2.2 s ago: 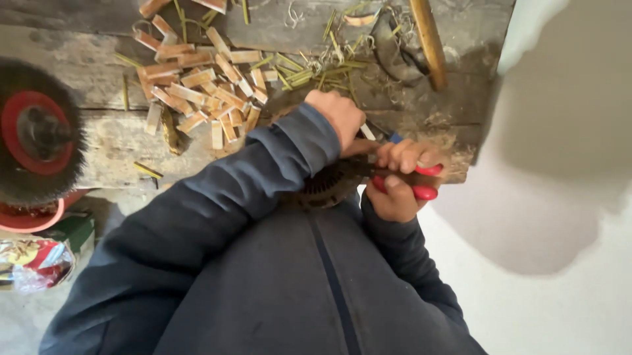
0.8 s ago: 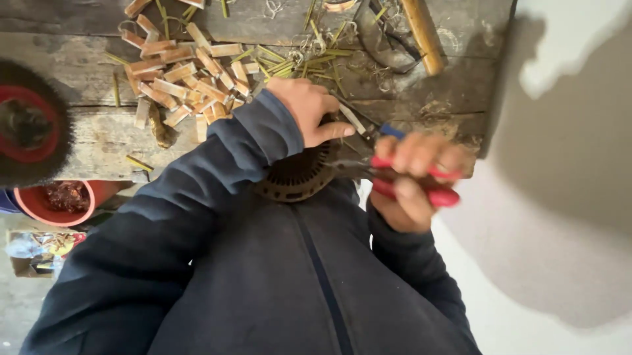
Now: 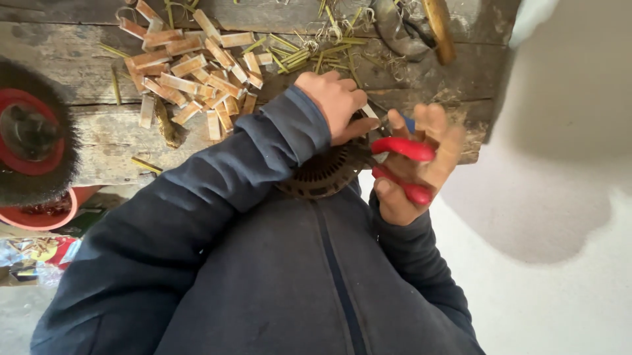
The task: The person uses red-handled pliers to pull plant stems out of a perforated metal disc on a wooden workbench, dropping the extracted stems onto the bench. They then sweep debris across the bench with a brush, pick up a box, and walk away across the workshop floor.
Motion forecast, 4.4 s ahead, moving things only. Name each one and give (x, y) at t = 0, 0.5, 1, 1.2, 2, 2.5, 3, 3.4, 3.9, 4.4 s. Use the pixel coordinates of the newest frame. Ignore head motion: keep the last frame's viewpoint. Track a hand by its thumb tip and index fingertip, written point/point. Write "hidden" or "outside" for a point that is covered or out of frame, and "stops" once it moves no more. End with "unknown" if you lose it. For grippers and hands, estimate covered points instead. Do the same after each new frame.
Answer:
red-handled pliers: (389, 166) (385, 159) (384, 179) (402, 166) (517, 203) (465, 160) (411, 165) (388, 164) (384, 178) (401, 174)
large slotted metal motor stator: (321, 166) (320, 163) (317, 165) (314, 145) (318, 140) (328, 146) (321, 146) (316, 156) stops
left hand: (375, 123)/(353, 103) (375, 123)/(355, 100) (378, 121)/(354, 103) (374, 125)/(355, 114) (372, 112)/(349, 109) (366, 174)/(368, 162) (314, 105)/(325, 71) (367, 128)/(367, 118) (369, 143)/(357, 119) (369, 141)/(352, 120)
right hand: (380, 180)/(449, 126) (377, 174)/(444, 127) (362, 179)/(380, 162) (391, 162)/(414, 150) (515, 210)/(582, 214) (503, 174)/(537, 123) (394, 182)/(479, 121) (378, 187)/(451, 134) (366, 171)/(397, 160) (390, 173)/(428, 161)

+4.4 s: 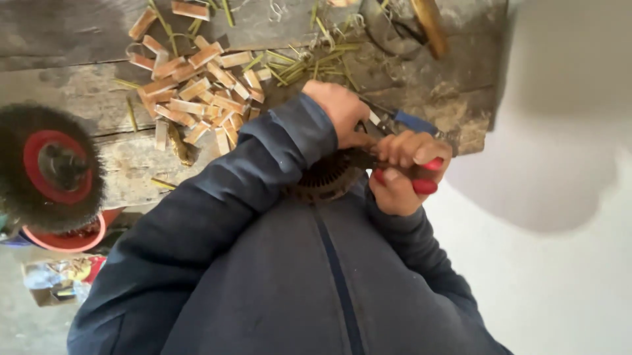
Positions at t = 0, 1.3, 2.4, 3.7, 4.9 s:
red-handled pliers: (400, 173) (410, 161) (446, 153) (444, 123) (400, 86)
large slotted metal motor stator: (322, 163) (323, 160) (314, 145) (321, 144) (321, 144)
left hand: (369, 143)/(351, 124) (375, 120)/(355, 122) (348, 162)/(352, 150) (196, 94)/(187, 63) (206, 154)/(183, 123)
right hand: (390, 173)/(424, 158) (419, 165)/(447, 141) (444, 176)/(534, 94) (456, 113)/(485, 88) (402, 132)/(412, 111)

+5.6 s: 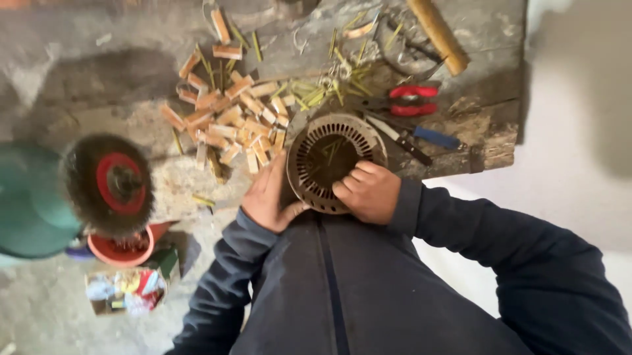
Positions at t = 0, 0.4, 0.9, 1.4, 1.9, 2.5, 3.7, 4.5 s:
large slotted metal motor stator: (336, 161) (342, 118) outside outside outside stops
wooden-handled hammer: (434, 30) (434, 30) (434, 30) (434, 30) outside (506, 90) (490, 96) (490, 96)
black-framed safety glasses: (407, 51) (407, 51) (407, 51) (407, 51) (407, 51) (407, 51) (526, 45) (481, 104)
blue-handled tool: (427, 135) (427, 135) (427, 135) (427, 135) (427, 135) (427, 135) (428, 153) (509, 102)
black-handled knife: (399, 139) (399, 139) (399, 139) (399, 139) (399, 139) (399, 139) (409, 140) (510, 83)
left hand: (310, 205)/(282, 150) (282, 190)/(264, 153) (308, 207)/(308, 185) (317, 203)/(315, 183) (318, 192)/(320, 171) (326, 176)/(326, 155) (495, 49)/(489, 47) (461, 118)/(459, 109)
right hand: (346, 200)/(341, 189) (354, 132)/(352, 115) outside outside (431, 33)/(450, 23) (492, 135)/(511, 125) (431, 168)/(442, 150) (503, 110)/(514, 100)

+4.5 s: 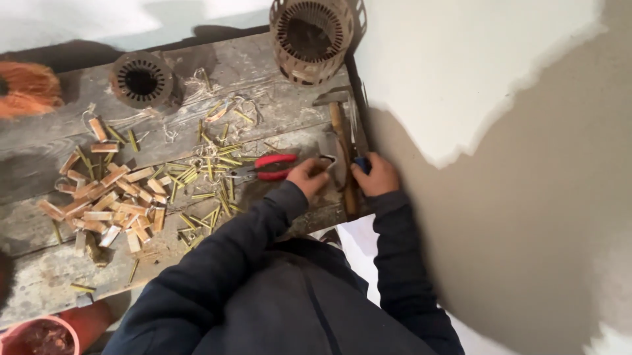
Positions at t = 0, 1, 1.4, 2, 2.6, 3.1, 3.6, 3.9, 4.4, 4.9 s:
small slotted metal stator: (142, 80) (155, 82) (162, 85) (223, 65) (313, 20) (312, 23) (305, 37) (310, 34) (302, 24) (302, 24)
black-framed safety glasses: (334, 163) (316, 169) stops
black-handled knife: (354, 143) (342, 147) stops
left hand: (327, 175)/(327, 169) (120, 83)/(100, 73) (155, 89)/(140, 66) (217, 36)/(229, 17) (304, 11)/outside (299, 13)/outside (305, 29)/(304, 6) (319, 28)/(305, 2) (257, 64)/(256, 51) (134, 231)/(119, 216)
right hand: (354, 165)/(363, 155) (351, 169)/(364, 152) (352, 168)/(364, 157) (349, 166)/(361, 156) (349, 166)/(360, 155) (348, 167)/(359, 155) (348, 168)/(358, 156) (349, 167)/(359, 155) (346, 158)/(352, 147) (303, 151)/(308, 137)

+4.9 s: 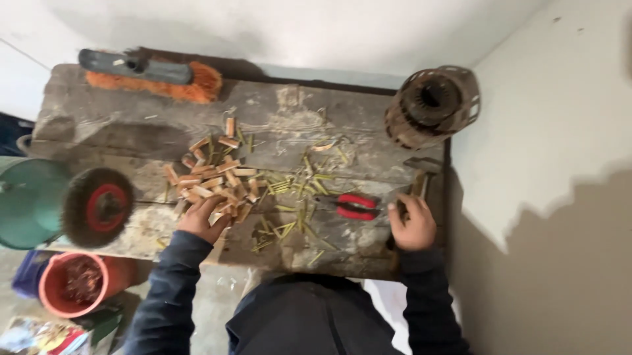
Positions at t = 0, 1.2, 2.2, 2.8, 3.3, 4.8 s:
red-handled pliers: (350, 205) (474, 103) (443, 87) stops
orange-bristled brush head: (148, 73) (152, 88) (206, 121) (297, 105) (285, 142) (333, 136)
pile of orange-tan strips: (212, 182) (212, 182) (212, 182) (212, 182) (212, 182) (195, 187)
left hand: (230, 215)/(225, 199) (171, 93)/(181, 75) (236, 128)/(236, 104) (338, 106)/(342, 80) (306, 158)/(319, 139) (215, 220)/(203, 197)
right hand: (394, 203)/(402, 193) (469, 110)/(477, 88) (483, 107)/(502, 94) (406, 251)/(407, 244) (388, 246)/(390, 241) (349, 185)/(362, 161)

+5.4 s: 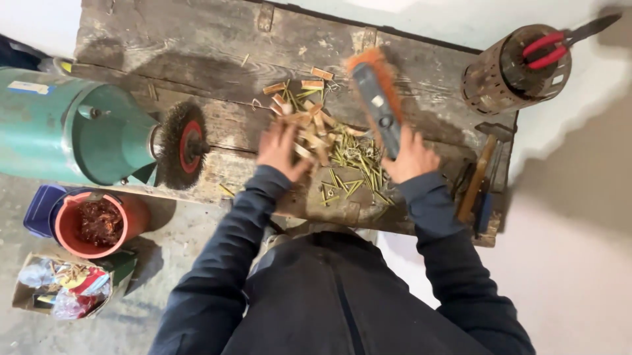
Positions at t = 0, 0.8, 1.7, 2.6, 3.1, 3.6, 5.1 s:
orange-bristled brush head: (376, 102) (252, 58) (391, 91) (400, 88) (407, 98) (407, 98) hidden
curved yellowish scrap piece: (289, 164) (289, 164) (289, 164) (270, 181) (230, 234) outside outside
pile of orange-tan strips: (301, 123) (303, 142) (321, 150) (321, 150) (321, 150) (321, 150) hidden
left hand: (313, 157)/(293, 120) (256, 202)/(220, 189) (274, 182)/(258, 161) (258, 192)/(259, 181) (231, 237)/(233, 225) outside outside
right hand: (388, 157)/(411, 121) (298, 68)/(276, 35) (422, 136)/(432, 98) (433, 126)/(437, 92) (443, 128)/(484, 86) (103, 354)/(92, 337) outside

